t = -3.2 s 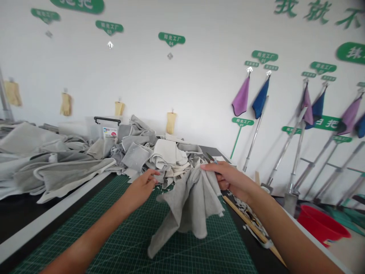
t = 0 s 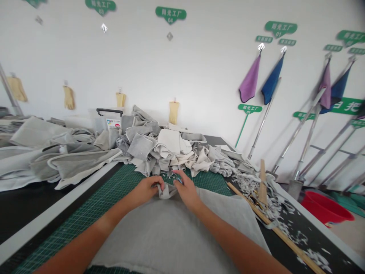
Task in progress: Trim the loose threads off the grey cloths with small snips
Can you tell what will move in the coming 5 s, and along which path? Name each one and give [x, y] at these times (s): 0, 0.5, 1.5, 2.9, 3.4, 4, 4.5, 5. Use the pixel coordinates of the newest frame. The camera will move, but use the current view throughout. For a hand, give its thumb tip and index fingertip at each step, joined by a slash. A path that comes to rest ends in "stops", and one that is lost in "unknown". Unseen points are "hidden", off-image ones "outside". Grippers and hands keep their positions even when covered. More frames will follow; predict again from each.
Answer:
grey cloth: [177, 234] [178, 236] [176, 233] [176, 226] [176, 227] stops
small blue-handled snips: [177, 178] [171, 192] [177, 187] stops
left hand: [158, 189]/[163, 190] [157, 188]/[164, 189] [155, 187]/[162, 182] [165, 181]/[168, 183] [169, 186]/[170, 186] [168, 185]/[170, 184] [165, 181]/[165, 180] [167, 180]/[165, 186]
right hand: [175, 181]/[171, 174] [171, 197]/[166, 185] [176, 189]/[175, 184] [176, 188]/[175, 189] [176, 190]/[176, 193] [175, 189]/[176, 192] [175, 190]/[176, 193] [176, 187]/[178, 191]

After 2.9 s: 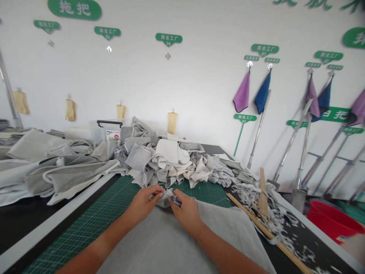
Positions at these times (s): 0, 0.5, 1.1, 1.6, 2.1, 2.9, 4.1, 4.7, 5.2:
small blue-handled snips: [175, 201] [174, 201] [174, 200] [173, 201] [174, 200] [181, 196] stops
left hand: [162, 193]/[166, 195] [166, 199]/[168, 198] [165, 198]/[167, 196] [162, 193]/[162, 192] [164, 193]/[163, 199] [166, 200]/[168, 198] [162, 193]/[155, 195] [161, 188]/[161, 190] [161, 187]/[162, 191]
right hand: [173, 201]/[173, 202] [173, 202]/[174, 206] [173, 201]/[174, 206] [173, 203]/[173, 206] [174, 200]/[176, 204] [181, 196]/[179, 201] [178, 195]/[178, 201] stops

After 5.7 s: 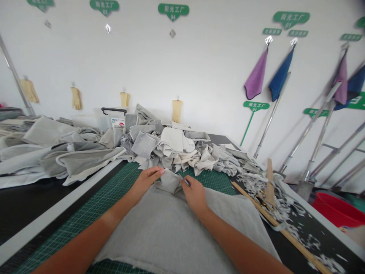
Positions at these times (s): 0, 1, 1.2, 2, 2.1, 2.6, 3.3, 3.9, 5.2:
grey cloth: [180, 230] [182, 230] [182, 230] [182, 230] [182, 230] [182, 231] [183, 232] [178, 222] hidden
small blue-handled snips: [186, 182] [180, 183] [180, 183] [178, 184] [178, 184] [176, 183] [179, 184] [197, 157] hidden
left hand: [164, 171]/[166, 175] [171, 179]/[171, 183] [171, 179]/[172, 181] [171, 181]/[172, 183] [171, 182]/[172, 183] [171, 182]/[172, 184] [171, 180]/[173, 181] [171, 173]/[170, 173] unknown
right hand: [184, 180]/[184, 187] [177, 183]/[177, 187] [176, 183]/[176, 187] [175, 184]/[177, 189] [175, 184]/[176, 188] [175, 183]/[176, 189] [174, 183]/[175, 188] [191, 158]/[195, 164] unknown

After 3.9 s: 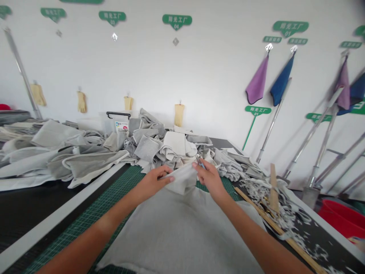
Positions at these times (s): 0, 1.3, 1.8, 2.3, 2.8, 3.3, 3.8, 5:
grey cloth: [181, 228] hidden [210, 207] [196, 226] [190, 231] [190, 243] stops
small blue-handled snips: [200, 163] hidden [301, 122] [237, 177] [191, 185] [195, 187] stops

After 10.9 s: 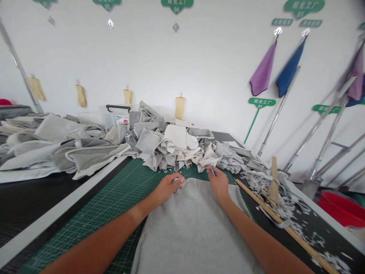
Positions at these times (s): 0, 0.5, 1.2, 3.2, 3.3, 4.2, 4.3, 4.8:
grey cloth: [191, 228] [190, 227] [190, 227] hidden hidden [198, 221] stops
small blue-handled snips: [213, 172] [190, 179] [193, 177] hidden hidden hidden [252, 168] [176, 175]
right hand: [208, 169]/[207, 169] [184, 179]/[183, 184] [186, 178]/[186, 181] unknown

